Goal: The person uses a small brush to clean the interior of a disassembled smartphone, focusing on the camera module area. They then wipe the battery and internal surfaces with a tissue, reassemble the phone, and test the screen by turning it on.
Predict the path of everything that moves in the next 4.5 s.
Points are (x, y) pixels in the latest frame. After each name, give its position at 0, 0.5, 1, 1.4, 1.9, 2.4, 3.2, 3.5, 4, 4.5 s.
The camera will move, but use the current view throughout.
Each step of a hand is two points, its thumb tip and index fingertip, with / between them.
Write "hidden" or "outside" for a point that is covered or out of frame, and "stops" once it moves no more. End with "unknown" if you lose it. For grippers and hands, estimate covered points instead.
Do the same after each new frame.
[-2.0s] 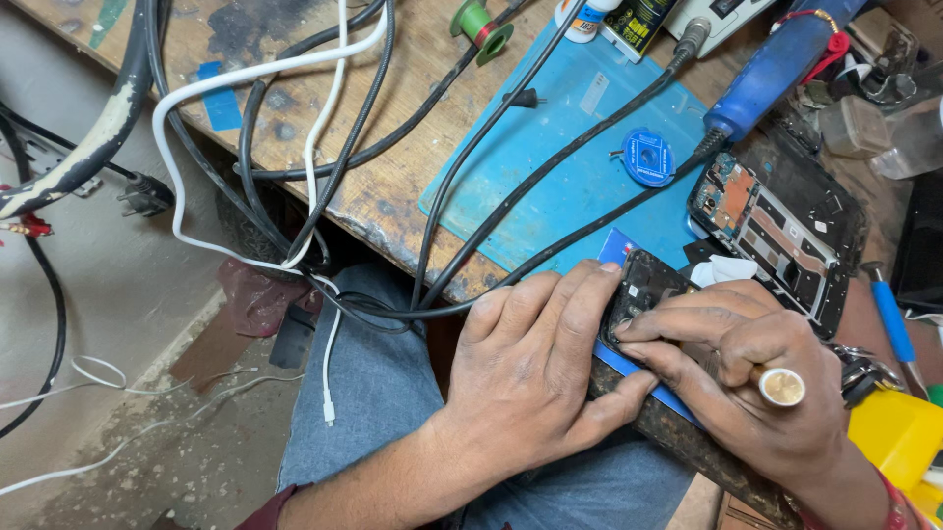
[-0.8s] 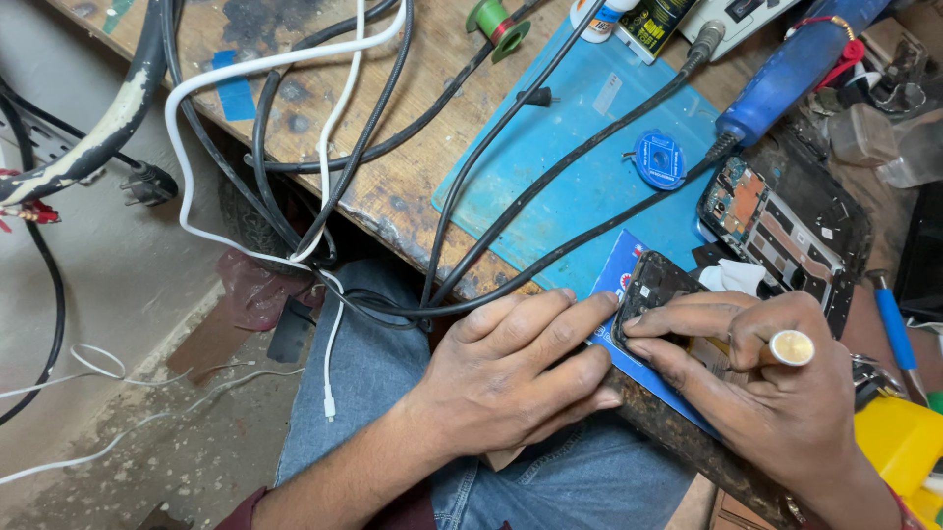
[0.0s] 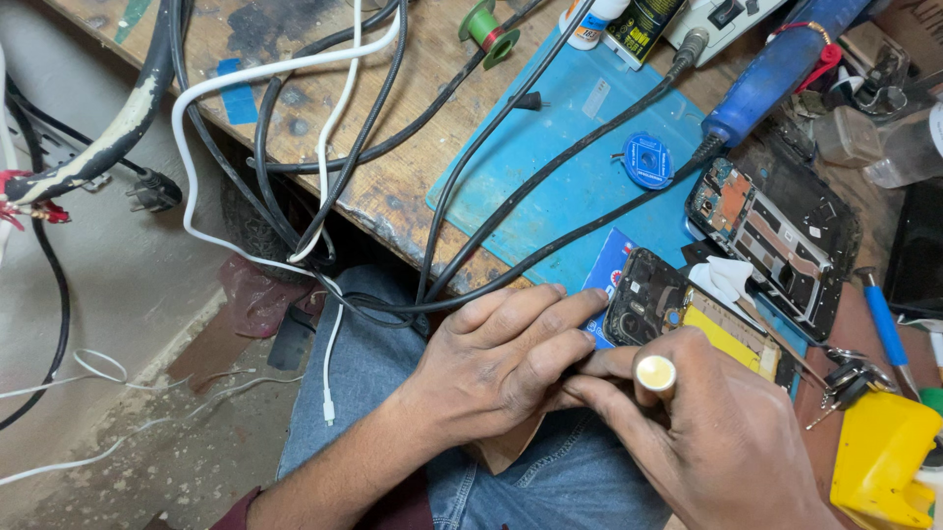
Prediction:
gold precision screwdriver: (650, 386) (644, 363) (606, 424) (768, 377) (734, 385) (731, 382) (812, 339) (792, 335) (780, 347) (771, 334)
left hand: (591, 388)/(584, 331) (596, 388)/(580, 335) (591, 379)/(577, 335) (608, 398)/(581, 354) (612, 400)/(603, 340) (610, 400)/(601, 341) (612, 401)/(610, 332) stops
right hand: (585, 396)/(628, 368) (584, 394)/(646, 354) (593, 413)/(603, 391) (664, 367)/(745, 388) (640, 360)/(730, 389) (647, 361)/(716, 400) (802, 333)/(790, 326) (731, 321)/(737, 312) (689, 358)/(723, 332) (686, 339)/(882, 316)

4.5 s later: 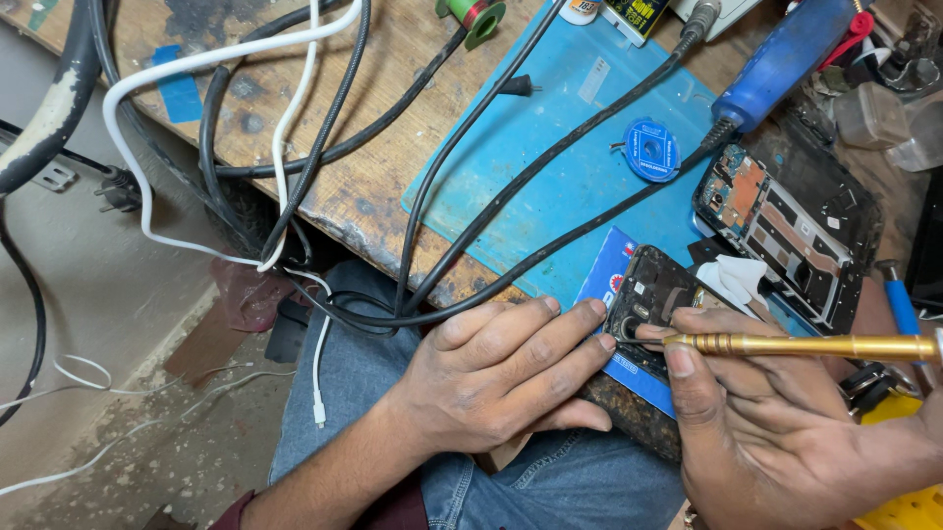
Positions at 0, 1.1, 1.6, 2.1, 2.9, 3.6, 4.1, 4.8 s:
gold precision screwdriver: (788, 346) (715, 328) (754, 323) (741, 335) (685, 309) (909, 309) hidden hidden
left hand: (613, 415)/(608, 340) (622, 424)/(628, 353) (632, 431)/(648, 349) (621, 428)/(634, 347) (594, 422)/(579, 354) (621, 436)/(630, 345) stops
right hand: (693, 350)/(916, 327) (654, 370)/(834, 300) (691, 340)/(838, 254) (650, 347)/(669, 309) (641, 344)/(721, 277) (793, 329)/(911, 306) (881, 280)/outside (834, 252)/(890, 235)

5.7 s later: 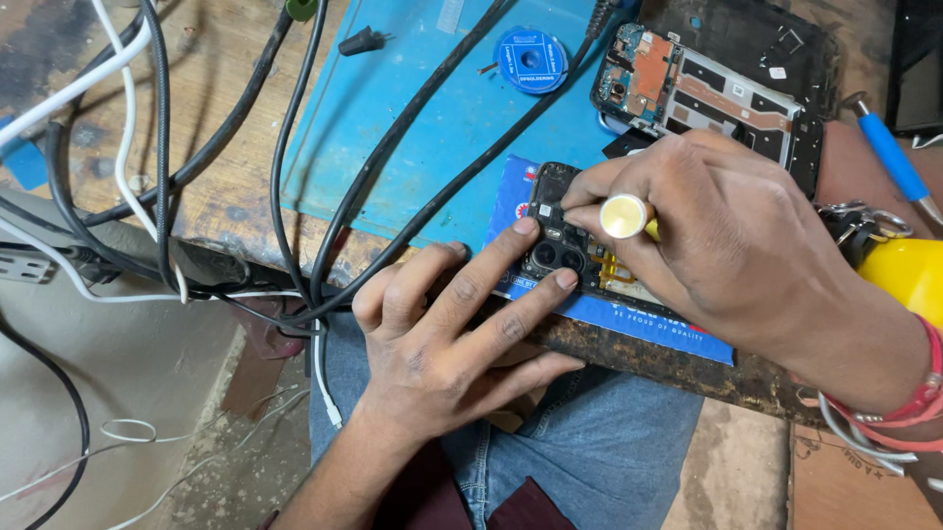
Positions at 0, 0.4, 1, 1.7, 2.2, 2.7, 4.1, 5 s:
gold precision screwdriver: (639, 224) (665, 226) (776, 135) (722, 162) (727, 168) (729, 169) (683, 147) (844, 228)
right hand: (580, 231)/(626, 191) (600, 232)/(637, 185) (710, 165)/(825, 127) (642, 189)/(857, 132) (646, 185)/(840, 148) (646, 186)/(848, 151) (633, 199)/(810, 83) (819, 207)/(783, 216)

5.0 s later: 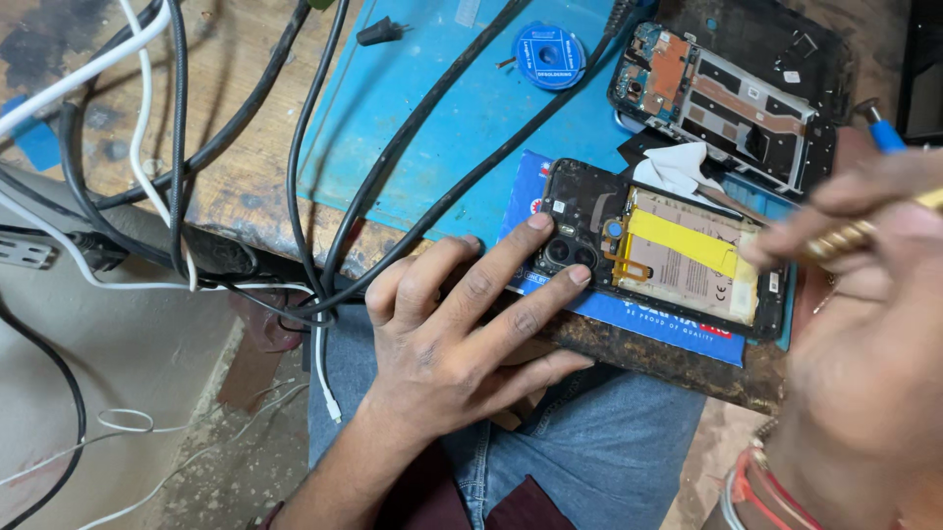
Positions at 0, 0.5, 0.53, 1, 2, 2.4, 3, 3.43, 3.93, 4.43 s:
gold precision screwdriver: (862, 231) (827, 337) (824, 336) (862, 212) outside outside (914, 98) (928, 186) outside (892, 279)
opened black smartphone with yellow-taped battery: (663, 249) (652, 248) (648, 248) (646, 247) (646, 247) (646, 247) (646, 247) (646, 247) (627, 255) (605, 255)
left hand: (593, 358)/(576, 267) (583, 344)/(561, 260) (583, 342)/(556, 256) (581, 340)/(536, 237) (579, 339)/(533, 238) (577, 337)/(531, 238) (578, 338)/(531, 239) (665, 366)/(669, 294) (695, 356)/(698, 258) (674, 354)/(683, 267)
right hand: (838, 209)/(799, 218) (774, 322)/(918, 248) (771, 320)/(917, 243) unknown

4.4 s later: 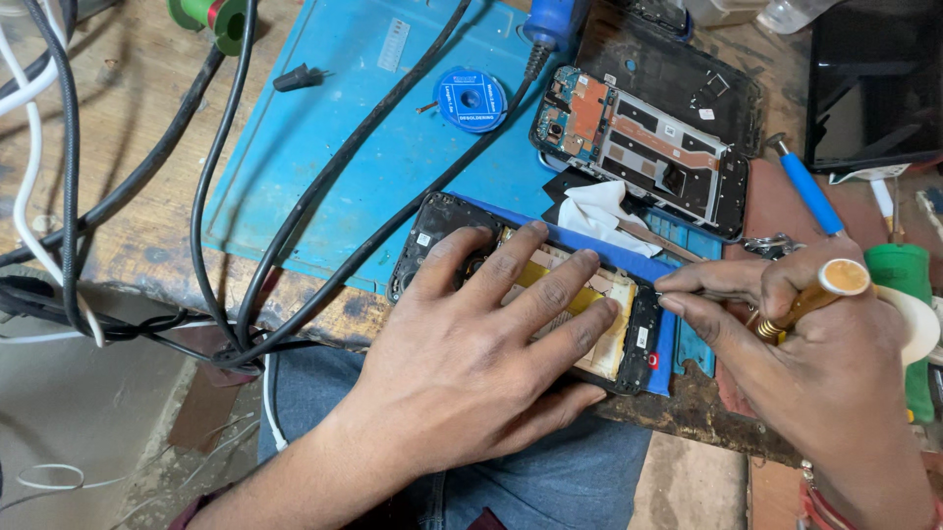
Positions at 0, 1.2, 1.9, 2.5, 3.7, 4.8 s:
gold precision screwdriver: (796, 309) (748, 331) (794, 296) (782, 293) (774, 265) hidden
right hand: (694, 298)/(780, 300) (684, 326)/(705, 291) (759, 288)/(751, 287) (724, 285)/(735, 295) (701, 302)/(720, 265) (859, 217)/(890, 211)

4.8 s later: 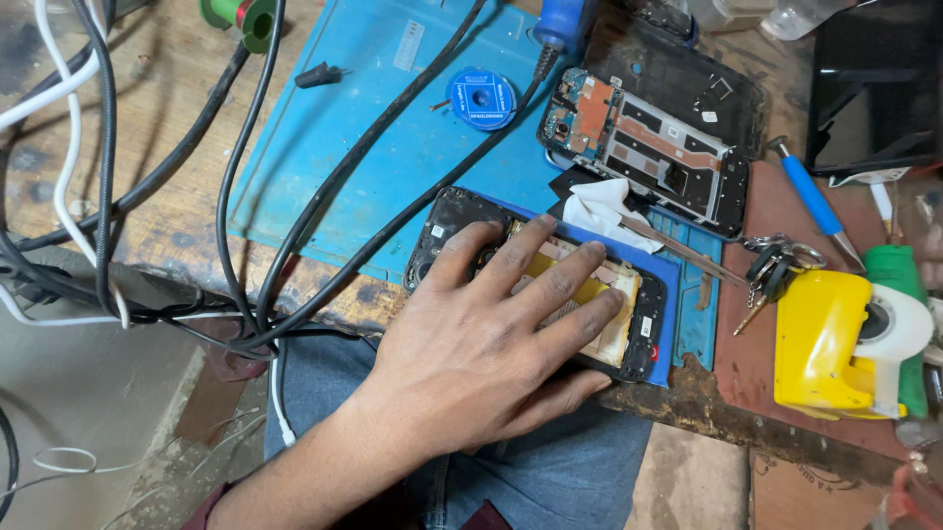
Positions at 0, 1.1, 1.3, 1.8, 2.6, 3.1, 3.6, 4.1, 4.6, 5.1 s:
gold precision screwdriver: hidden (720, 59) (700, 71) (739, 40) (596, 186) (587, 370) (554, 378) (692, 259) (638, 280) (618, 281)
opened black smartphone with yellow-taped battery: (539, 286) (539, 286) (549, 287) (558, 291) (514, 277) stops
left hand: (604, 378)/(610, 292) (496, 339)/(383, 257) (499, 342)/(404, 266) (497, 340)/(423, 282) (499, 341)/(439, 290) (496, 338)/(446, 295) (494, 337)/(445, 295) (484, 335)/(440, 293) stops
right hand: (855, 216)/(886, 211) (713, 108)/(731, 48) (706, 108)/(727, 60) (729, 93)/(756, 38) (541, 245)/(578, 199) (515, 363)/(541, 335) (519, 378)/(524, 331) (622, 265)/(645, 236) (589, 307)/(723, 260) (577, 305)/(691, 255)

